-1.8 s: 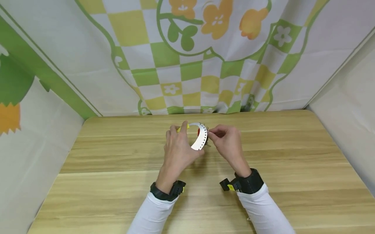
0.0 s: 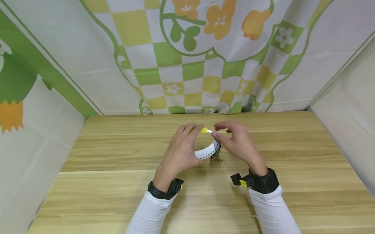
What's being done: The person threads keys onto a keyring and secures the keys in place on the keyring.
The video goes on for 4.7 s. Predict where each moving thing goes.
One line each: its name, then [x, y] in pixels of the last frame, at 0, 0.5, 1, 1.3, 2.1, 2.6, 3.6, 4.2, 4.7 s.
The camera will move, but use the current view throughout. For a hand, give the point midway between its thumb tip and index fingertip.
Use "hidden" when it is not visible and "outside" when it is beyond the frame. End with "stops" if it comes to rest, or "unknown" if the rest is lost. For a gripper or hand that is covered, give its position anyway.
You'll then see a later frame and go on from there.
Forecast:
metal key organizer ring with yellow handle and keys: [205, 144] [207, 147] [207, 144] [205, 138] [204, 130] [203, 129] [203, 129] [204, 131] [204, 138]
key with black tag: [215, 155] [218, 160] [218, 160] [211, 160] [203, 157] [199, 159] [199, 156] [198, 159] [199, 168]
left hand: [198, 142] [201, 146] [196, 142] [188, 134] [190, 128] [190, 125] [189, 130] [190, 132] [191, 136]

